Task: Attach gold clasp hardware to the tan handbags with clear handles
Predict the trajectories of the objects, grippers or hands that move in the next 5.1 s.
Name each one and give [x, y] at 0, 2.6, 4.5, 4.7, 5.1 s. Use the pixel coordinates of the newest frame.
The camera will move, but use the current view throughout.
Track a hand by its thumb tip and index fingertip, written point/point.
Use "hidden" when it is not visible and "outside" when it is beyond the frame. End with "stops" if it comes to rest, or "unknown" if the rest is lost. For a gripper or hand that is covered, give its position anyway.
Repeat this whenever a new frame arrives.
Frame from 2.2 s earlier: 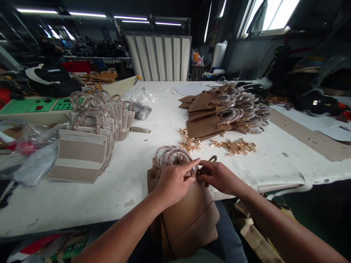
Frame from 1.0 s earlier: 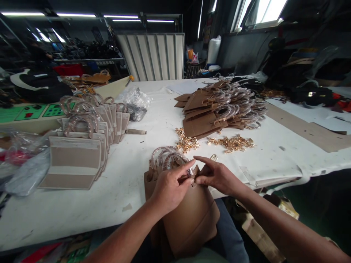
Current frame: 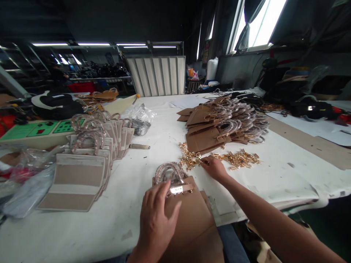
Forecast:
tan handbag panel with wrapped handle: [188, 221] [179, 238] stops
gold twist clasp: hidden hidden [178, 228] [183, 214] [179, 216]

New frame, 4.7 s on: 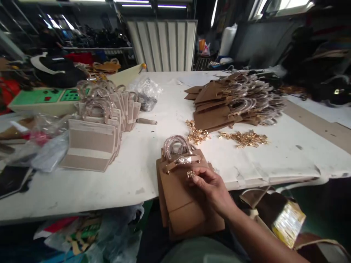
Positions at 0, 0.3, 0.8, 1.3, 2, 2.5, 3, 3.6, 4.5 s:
tan handbag panel with wrapped handle: [184, 191] [184, 191] [184, 191] [185, 199] [188, 193] [187, 192] [185, 188] [181, 188] [181, 190]
gold twist clasp: [191, 175] [187, 176] [183, 173] [169, 174] [181, 159] [183, 159] [177, 157] [174, 159] [175, 161]
right hand: [193, 177]/[191, 172] [189, 180]/[188, 175] [186, 176]/[184, 172] [174, 177]/[171, 172] [186, 159]/[181, 160] [187, 159]/[183, 157] [179, 158]/[174, 158] [177, 160]/[168, 159] [177, 161]/[172, 160]

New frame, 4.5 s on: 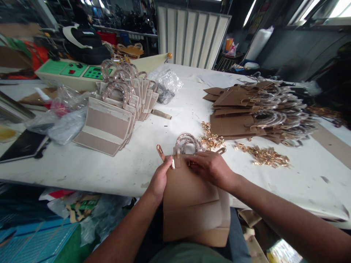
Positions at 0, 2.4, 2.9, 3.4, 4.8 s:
tan handbag panel with wrapped handle: [193, 196] hidden [100, 158] stops
tan handbag panel with wrapped handle: hidden [209, 200] [209, 200] [205, 212] [203, 213]
right hand: [193, 164]/[187, 161] [227, 168]/[226, 160] [246, 147]/[246, 141] [248, 161]/[246, 158] [212, 185]/[206, 182]

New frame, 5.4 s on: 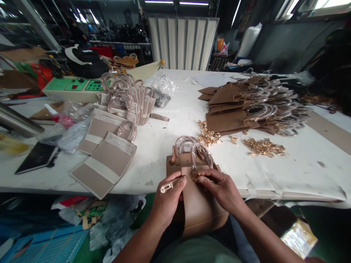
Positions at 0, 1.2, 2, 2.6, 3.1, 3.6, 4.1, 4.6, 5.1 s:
tan handbag panel with wrapped handle: [199, 203] [199, 207] [198, 205] [204, 194] [203, 196] [202, 196] [200, 195] [199, 196] [200, 198]
gold strap loop: hidden hidden hidden [212, 180] [229, 187] [215, 185] [211, 185] [207, 186] [206, 188]
left hand: [185, 178]/[184, 172] [192, 184]/[193, 180] [190, 180]/[193, 182] [184, 173]/[182, 158] [213, 173]/[220, 167] [223, 174]/[218, 173] [234, 177]/[238, 171] [204, 175]/[204, 175] [229, 172]/[226, 166]
right hand: [200, 178]/[198, 177] [197, 184]/[197, 181] [193, 183]/[196, 181] [217, 184]/[212, 173] [225, 189]/[221, 184] [216, 190]/[211, 187] [215, 188]/[209, 184] [210, 191]/[205, 186] [211, 191]/[204, 186]

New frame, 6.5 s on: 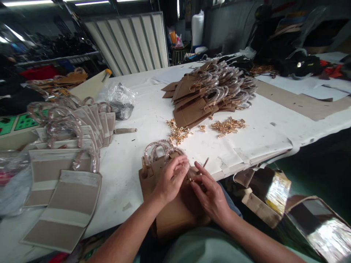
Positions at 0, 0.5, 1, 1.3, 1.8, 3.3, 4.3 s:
tan handbag panel with wrapped handle: [181, 206] [185, 201] [185, 200] [185, 202] [184, 202] [161, 192] [148, 203]
gold strap loop: [191, 179] [197, 171] [197, 174] [196, 175] [196, 176] [179, 162] [171, 162]
left hand: [189, 166]/[189, 158] [188, 176]/[184, 168] [189, 180]/[185, 171] [189, 179]/[186, 172] [187, 177]/[185, 174] [152, 177]/[147, 168] [166, 189]/[167, 179]
right hand: [195, 184]/[191, 183] [200, 174]/[198, 173] [203, 179]/[195, 174] [202, 180]/[194, 174] [200, 182]/[194, 178] [180, 151]/[183, 151] [166, 186]/[168, 184]

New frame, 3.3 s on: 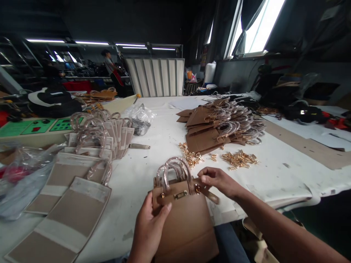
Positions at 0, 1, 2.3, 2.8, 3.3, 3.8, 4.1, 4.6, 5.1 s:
tan handbag panel with wrapped handle: [184, 221] [179, 230] [179, 230] [179, 230] [179, 230] [171, 235] [177, 248] [180, 231] [177, 228]
gold twist clasp: hidden [185, 214] [191, 230] [192, 233] [184, 217] [169, 194] [168, 204] [181, 186] [177, 187]
left hand: [169, 202]/[162, 189] [185, 218]/[187, 207] [190, 236]/[190, 228] [189, 238]/[190, 231] [177, 224]/[172, 205] [163, 205]/[148, 189] [165, 198]/[159, 190] [161, 191]/[167, 186] [159, 190]/[168, 187]
right hand: [200, 178]/[200, 178] [188, 215]/[186, 214] [197, 235]/[197, 232] [197, 228]/[195, 235] [188, 218]/[186, 221] [173, 195]/[170, 194] [173, 205]/[170, 203] [184, 187]/[180, 187] [178, 189]/[174, 187]

